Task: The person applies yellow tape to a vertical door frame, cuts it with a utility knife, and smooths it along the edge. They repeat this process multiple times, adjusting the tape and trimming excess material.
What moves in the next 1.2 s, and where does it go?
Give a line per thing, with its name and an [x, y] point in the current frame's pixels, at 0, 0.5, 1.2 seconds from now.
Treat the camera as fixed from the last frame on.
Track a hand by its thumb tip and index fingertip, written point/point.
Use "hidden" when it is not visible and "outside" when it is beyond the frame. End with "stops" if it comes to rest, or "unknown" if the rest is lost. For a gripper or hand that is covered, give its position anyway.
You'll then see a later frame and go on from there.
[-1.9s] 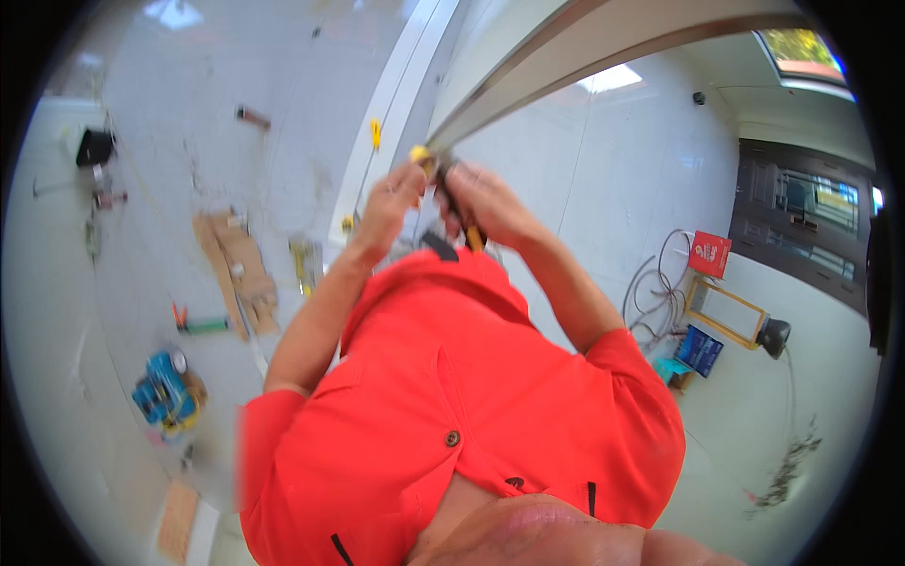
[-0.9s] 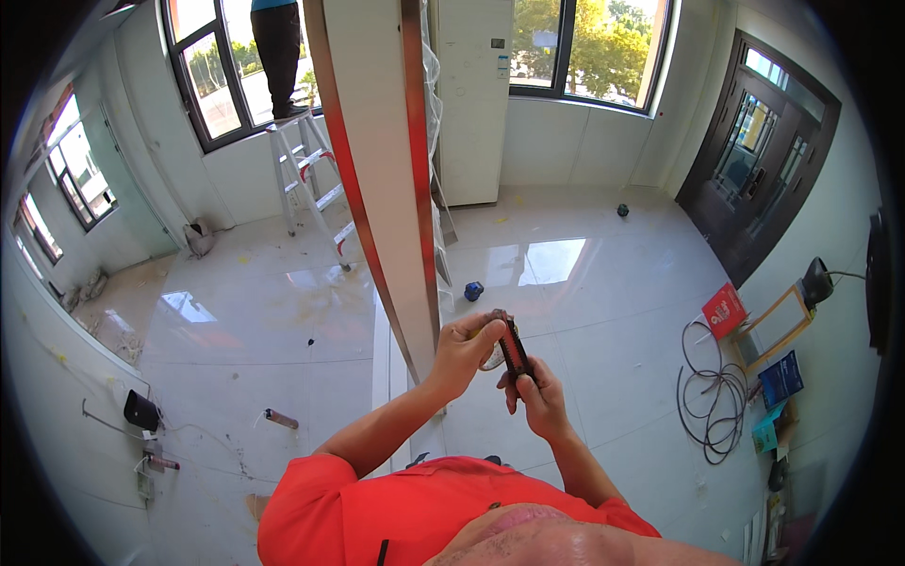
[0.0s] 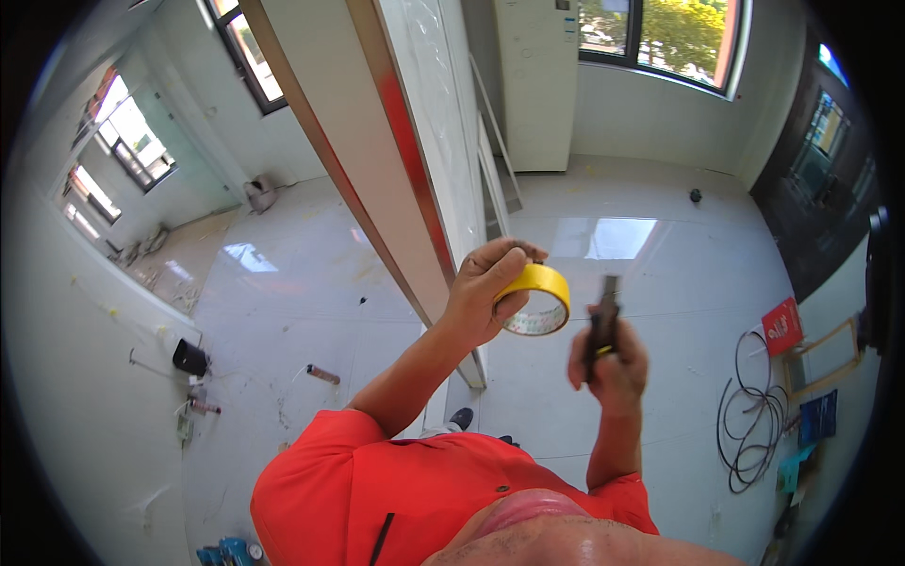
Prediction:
yellow tape roll: [533, 299] [464, 217] [409, 181]
black and yellow utility knife: [602, 331] [512, 191] [274, 157]
left hand: [515, 253]/[539, 248] [379, 131]/[445, 74] [392, 114]/[397, 84]
right hand: [598, 356]/[584, 315] [466, 269]/[555, 133] [278, 222]/[264, 128]

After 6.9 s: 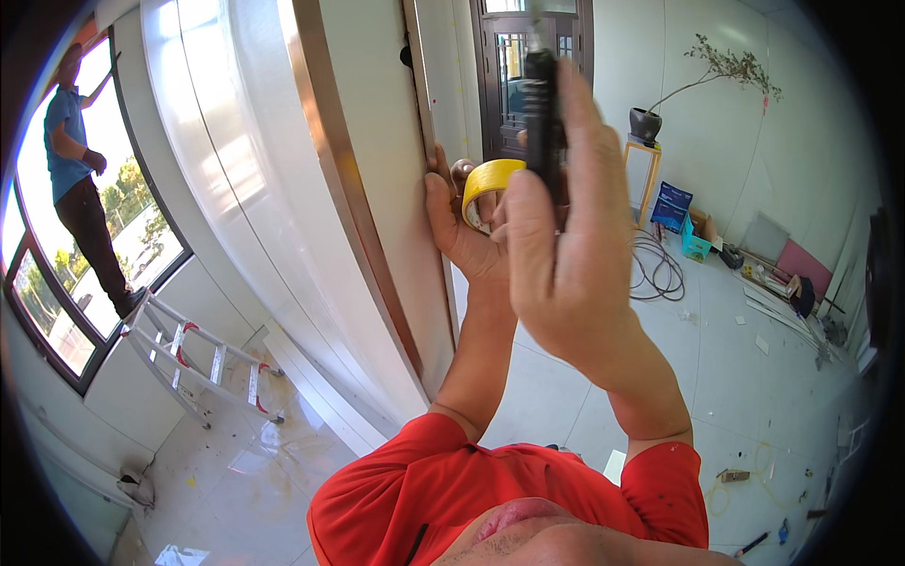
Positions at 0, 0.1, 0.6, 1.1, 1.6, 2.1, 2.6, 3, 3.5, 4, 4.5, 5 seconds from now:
yellow tape roll: [493, 194] [508, 196] [505, 195] [506, 193] [507, 194] [561, 289] [496, 401] [541, 392] [640, 344] [697, 275] [700, 275] [690, 311]
black and yellow utility knife: [540, 120] [587, 111] [570, 109] [567, 116] [578, 113] [659, 204] [641, 403] [662, 443] [715, 389] [755, 350] [757, 319] [748, 319]
left hand: [424, 177]/[436, 142] [427, 176]/[437, 139] [430, 173]/[439, 138] [427, 175]/[443, 138] [434, 175]/[448, 136] [539, 246]/[559, 235] [488, 377]/[491, 388] [540, 382]/[538, 383] [640, 340]/[641, 339] [698, 270]/[700, 272] [701, 271]/[699, 274] [690, 310]/[695, 308]
right hand: [538, 171]/[566, 71] [580, 163]/[603, 66] [572, 157]/[583, 66] [573, 160]/[582, 76] [582, 158]/[597, 76] [648, 232]/[671, 203] [635, 409]/[637, 412] [655, 444]/[657, 450] [712, 388]/[713, 393] [752, 348]/[752, 355] [754, 315]/[754, 321] [746, 317]/[747, 321]

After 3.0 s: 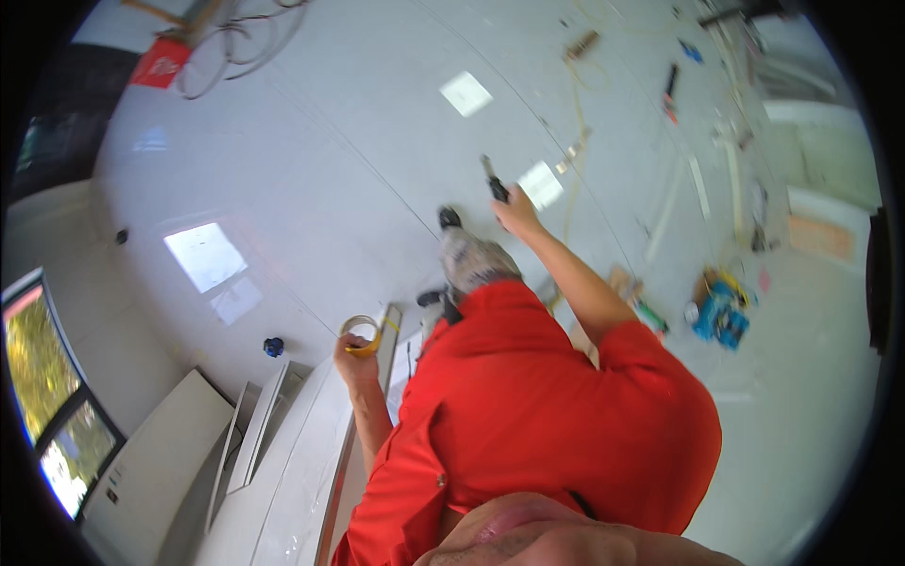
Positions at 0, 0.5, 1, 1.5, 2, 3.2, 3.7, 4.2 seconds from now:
yellow tape roll: [359, 335] [347, 169] outside outside outside outside outside outside
black and yellow utility knife: [496, 187] [488, 72] outside outside outside outside outside outside
left hand: [348, 334]/[349, 336] [341, 170]/[339, 158] outside outside outside outside outside outside
right hand: [493, 201]/[500, 195] [485, 79]/[490, 78] outside outside outside outside outside outside

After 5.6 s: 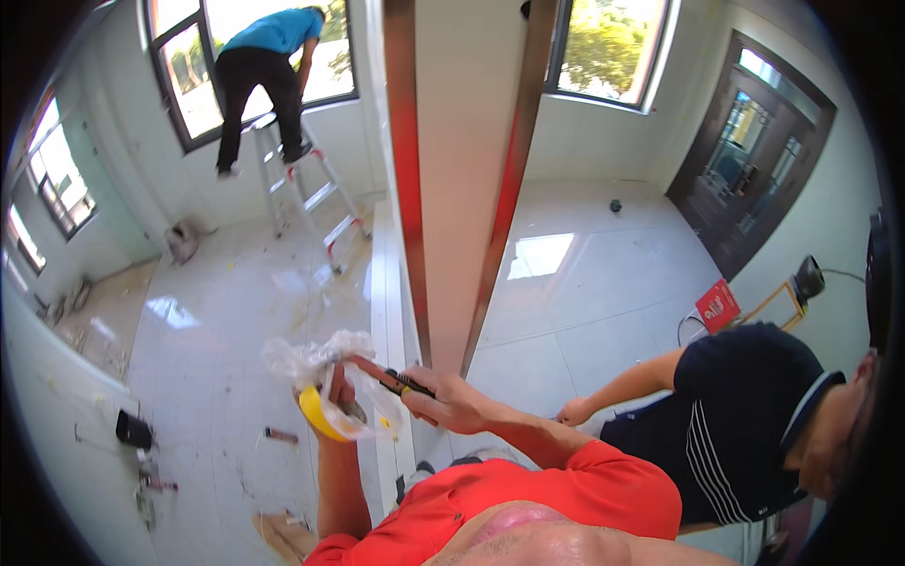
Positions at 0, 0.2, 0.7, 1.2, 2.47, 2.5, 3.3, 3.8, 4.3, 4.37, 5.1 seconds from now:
yellow tape roll: [330, 413] [291, 413] [503, 378] hidden [592, 327] [593, 328] [589, 321] [584, 318] [596, 311] [603, 310] [573, 294]
black and yellow utility knife: [402, 383] [423, 367] [596, 254] [458, 196] [462, 158] [464, 159] [465, 139] [458, 127] [514, 108] [530, 97] [676, 359]
crumpled clear plastic bag: [334, 376] [328, 387] [536, 339] [628, 364] [624, 310] [625, 311] [622, 303] [616, 293] [631, 290] [636, 290] [602, 271]
left hand: [335, 366]/[332, 364] [307, 369]/[301, 352] [534, 346]/[533, 270] [589, 294]/[568, 215] [581, 308]/[561, 231] [581, 308]/[562, 231] [577, 307]/[558, 230] [573, 310]/[553, 233] [591, 306]/[570, 229] [598, 296]/[573, 217] [612, 274]/[628, 255]
right hand: [410, 397]/[409, 397] [441, 385]/[429, 373] [560, 294]/[634, 188] [443, 236]/[484, 131] [438, 195]/[495, 100] [439, 193]/[496, 97] [439, 174]/[500, 84] [429, 160]/[498, 77] [485, 135]/[558, 62] [496, 130]/[570, 57] [674, 368]/[668, 336]

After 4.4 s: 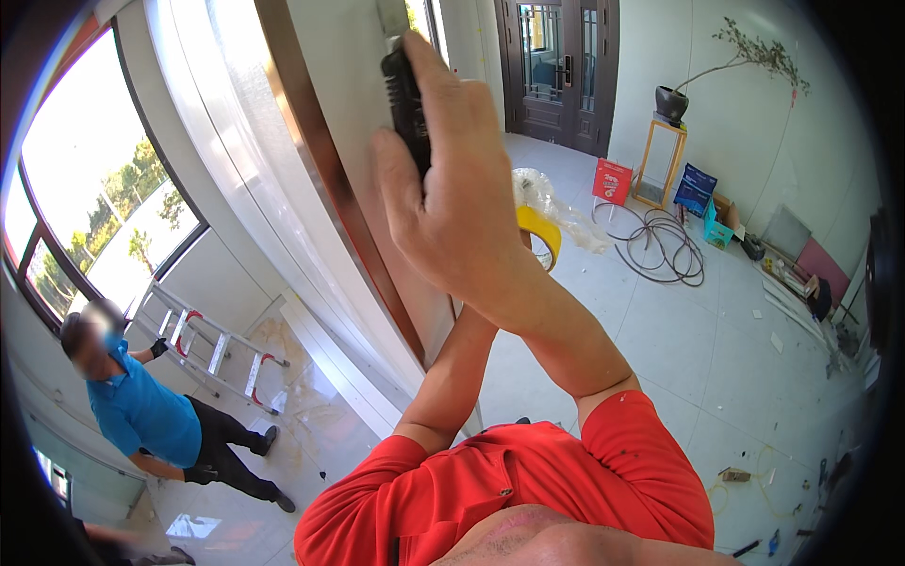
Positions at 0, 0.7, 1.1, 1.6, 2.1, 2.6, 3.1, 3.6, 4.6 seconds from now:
yellow tape roll: [537, 239] [506, 245] [536, 246] [560, 238] [547, 243] [553, 264] [552, 313] [522, 440] [471, 468]
black and yellow utility knife: [406, 98] [620, 225] [592, 230] [589, 229] [609, 220] [593, 233] [595, 181] [464, 81] [444, 95]
crumpled clear plastic bag: [552, 204] [510, 214] [530, 222] [547, 215] [535, 223] [543, 236] [531, 293] [497, 427] [446, 459]
left hand: [525, 233]/[463, 189] [524, 207]/[524, 186] [541, 214]/[546, 212] [555, 217]/[541, 206] [541, 216]/[538, 206] [556, 237]/[544, 229] [540, 273]/[508, 271] [493, 399]/[454, 413] [439, 437]/[418, 442]
right hand: [391, 141]/[422, 50] [625, 232]/[602, 215] [595, 231]/[580, 234] [592, 236]/[584, 229] [616, 226]/[604, 222] [598, 237]/[590, 237] [589, 200]/[591, 200] [457, 92]/[447, 71] [429, 99]/[426, 86]

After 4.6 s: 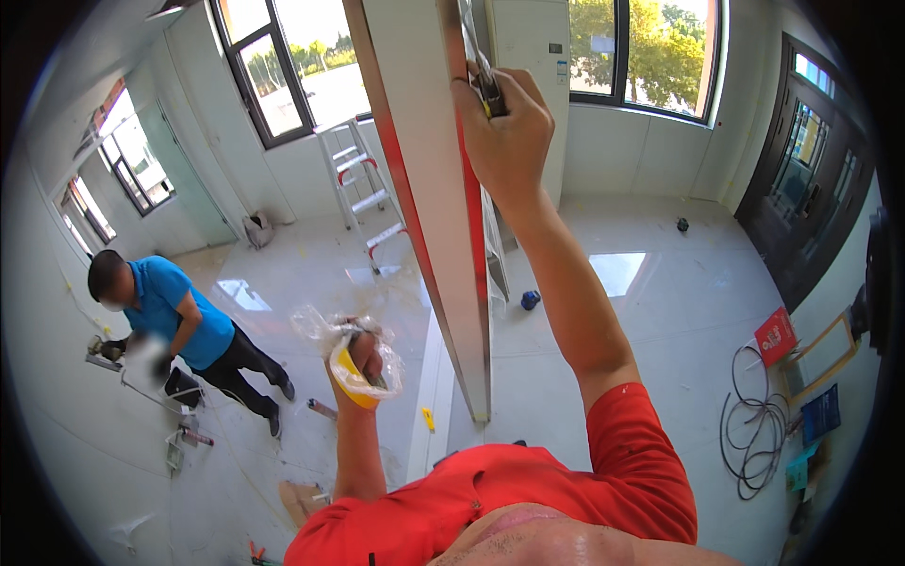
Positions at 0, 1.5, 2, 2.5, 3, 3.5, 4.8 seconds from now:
yellow tape roll: [359, 371] [459, 462] [442, 490] [376, 418] [319, 354] [328, 349] [528, 383]
black and yellow utility knife: [486, 88] hidden hidden hidden [341, 181] [403, 139] [569, 377]
crumpled clear plastic bag: [353, 348] [432, 451] [414, 469] [374, 403] [319, 335] [329, 331] hidden
left hand: [364, 332]/[354, 323] [441, 422]/[421, 411] [407, 447]/[399, 436] [373, 387]/[362, 371] [326, 329]/[323, 312] [334, 326]/[337, 311] [530, 358]/[525, 340]
right hand: [460, 87]/[474, 76] [454, 109]/[458, 95] unknown

